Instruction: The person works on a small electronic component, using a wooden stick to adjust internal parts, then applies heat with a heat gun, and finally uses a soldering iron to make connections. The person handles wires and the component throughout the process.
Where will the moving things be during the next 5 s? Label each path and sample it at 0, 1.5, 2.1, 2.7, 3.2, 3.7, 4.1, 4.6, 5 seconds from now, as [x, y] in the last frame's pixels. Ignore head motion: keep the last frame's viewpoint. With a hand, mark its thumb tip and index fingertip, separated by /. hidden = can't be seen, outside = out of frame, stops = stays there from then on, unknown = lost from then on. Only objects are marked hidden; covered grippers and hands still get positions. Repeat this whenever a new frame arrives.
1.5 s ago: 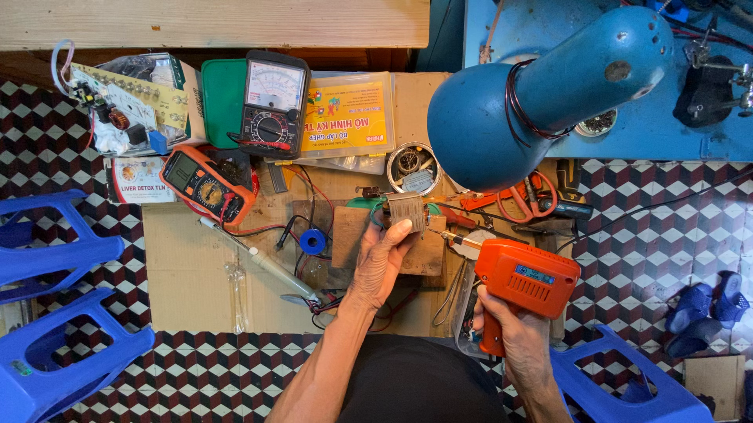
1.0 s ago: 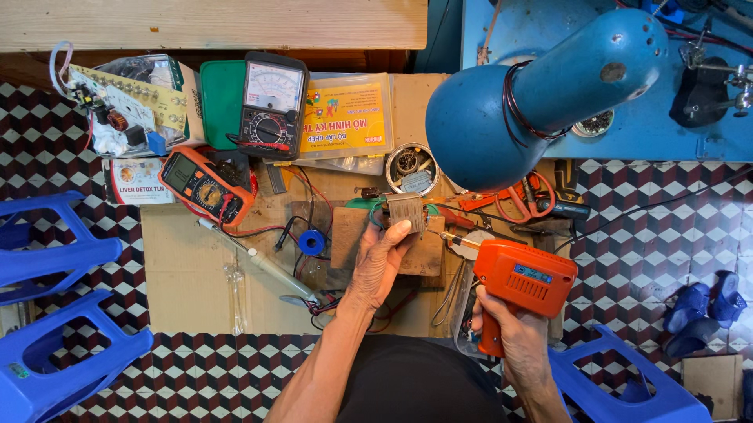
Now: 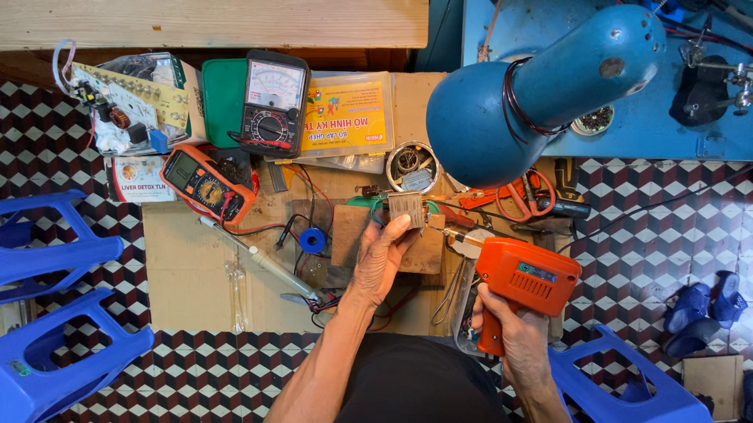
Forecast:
orange soldering gun: [526, 277] [525, 278] [526, 275] [528, 276] [528, 282] [677, 295] [626, 186] [630, 148] [649, 129]
small transformer with wire leads: [406, 210] [407, 212] [407, 210] [407, 209] [410, 211] [398, 220] [385, 226] [393, 223] [404, 207]
left hand: [401, 223]/[401, 202] [403, 224]/[401, 205] [402, 222]/[401, 203] [402, 222]/[401, 203] [404, 222]/[404, 201] [394, 233]/[390, 209] [382, 240]/[375, 216] [390, 235]/[390, 215] [400, 219]/[401, 204]
right hand: [486, 293]/[484, 285] [486, 294]/[484, 286] [486, 291]/[484, 282] [489, 293]/[486, 284] [488, 297]/[486, 289] [621, 296]/[651, 290] [647, 199]/[665, 171] [642, 173]/[671, 135] [450, 243]/[447, 238]

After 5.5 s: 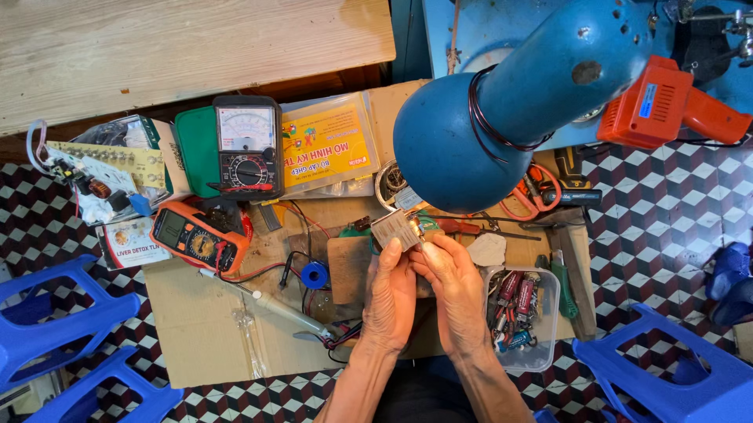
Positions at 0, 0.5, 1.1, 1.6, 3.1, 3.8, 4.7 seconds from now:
small transformer with wire leads: [397, 230] [428, 241] [448, 265] [395, 281] [403, 259] [413, 267] [412, 268]
left hand: [394, 244]/[401, 225] [423, 261]/[418, 233] [391, 239]/[405, 233] [339, 281]/[350, 271] [400, 293]/[390, 236] [421, 281]/[406, 240] [423, 282]/[400, 238]
right hand: [435, 250]/[430, 234] [444, 253]/[437, 233] [467, 282]/[458, 251] [410, 293]/[424, 272] [412, 263]/[431, 247] [452, 268]/[441, 262] [443, 267]/[434, 264]

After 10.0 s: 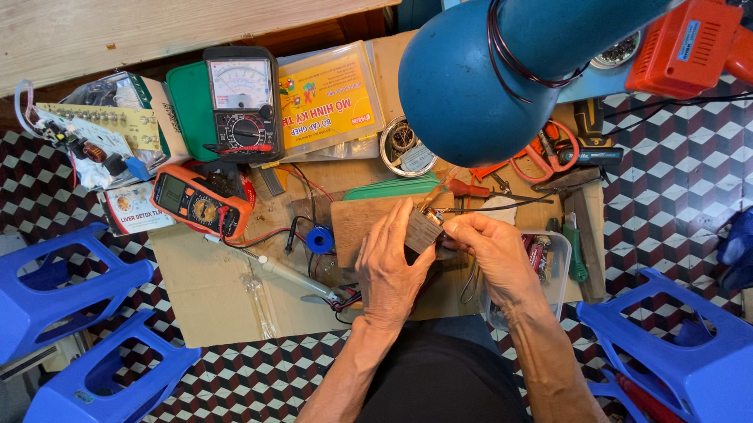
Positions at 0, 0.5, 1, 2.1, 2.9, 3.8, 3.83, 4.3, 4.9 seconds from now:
small transformer with wire leads: [422, 231] [423, 231] [422, 227] [414, 214] [433, 233] [428, 228] [428, 228] [428, 231] [432, 233]
left hand: [431, 247]/[408, 199] [429, 249]/[407, 200] [431, 243]/[411, 196] [422, 229]/[407, 194] [437, 246]/[424, 209] [437, 248]/[432, 216] [437, 248]/[432, 217] [438, 251]/[433, 220] [435, 250]/[425, 211]
right hand: [452, 226]/[444, 228] [451, 225]/[445, 227] [458, 223]/[449, 227] [452, 230]/[446, 219] [465, 231]/[458, 221] [465, 234]/[459, 226] [465, 234]/[458, 226] [464, 238]/[458, 228] [469, 234]/[459, 226]

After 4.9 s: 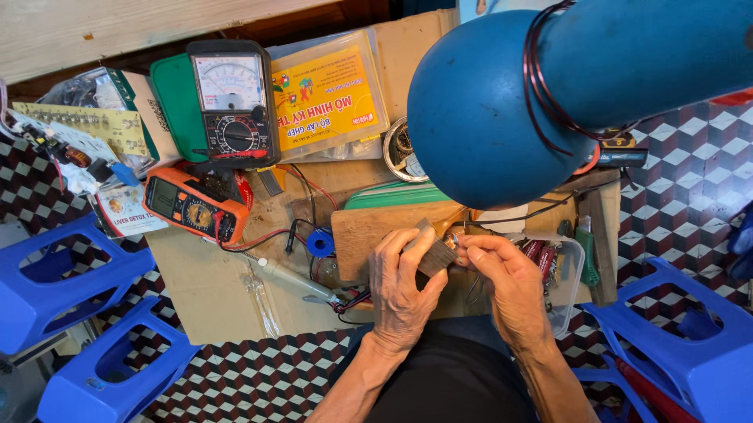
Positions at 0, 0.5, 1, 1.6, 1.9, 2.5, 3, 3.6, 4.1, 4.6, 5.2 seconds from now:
small transformer with wire leads: [435, 251] [437, 252] [428, 249] [425, 245] [422, 243] [423, 242] [421, 243] [421, 238] [428, 239] [428, 243] [427, 247]
left hand: [440, 271]/[427, 233] [448, 268]/[429, 225] [456, 266]/[428, 224] [425, 248]/[420, 214] [420, 250]/[418, 214] [426, 250]/[425, 215] [424, 254]/[428, 216] [442, 257]/[424, 208] [442, 261]/[434, 212] [431, 261]/[425, 214] [442, 266]/[420, 214]
right hand: [477, 251]/[466, 241] [478, 252]/[466, 242] [508, 289]/[491, 272] [454, 264]/[446, 245] [454, 255]/[448, 235] [446, 258]/[449, 232] [448, 258]/[450, 237] [456, 254]/[456, 233] [459, 251]/[458, 232] [527, 327]/[529, 306] outside

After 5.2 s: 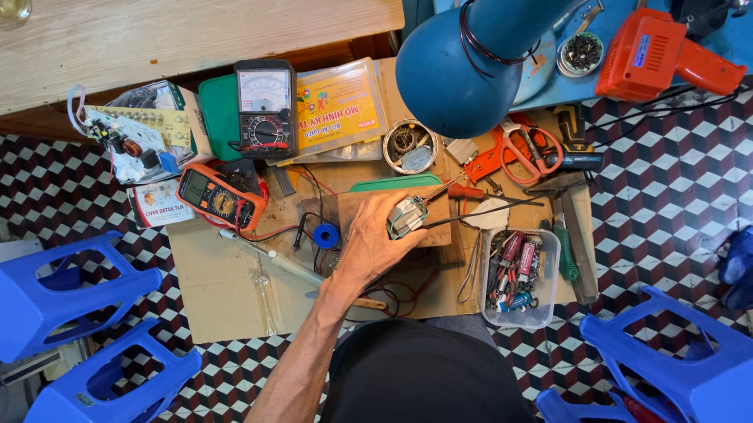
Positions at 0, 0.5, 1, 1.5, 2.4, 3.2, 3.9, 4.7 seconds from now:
left hand: [418, 232]/[402, 192] [403, 211]/[402, 196] [401, 213]/[401, 203] [401, 214]/[401, 205] [397, 219]/[400, 208] [409, 223]/[403, 206] [421, 234]/[406, 203] [416, 241]/[405, 202]

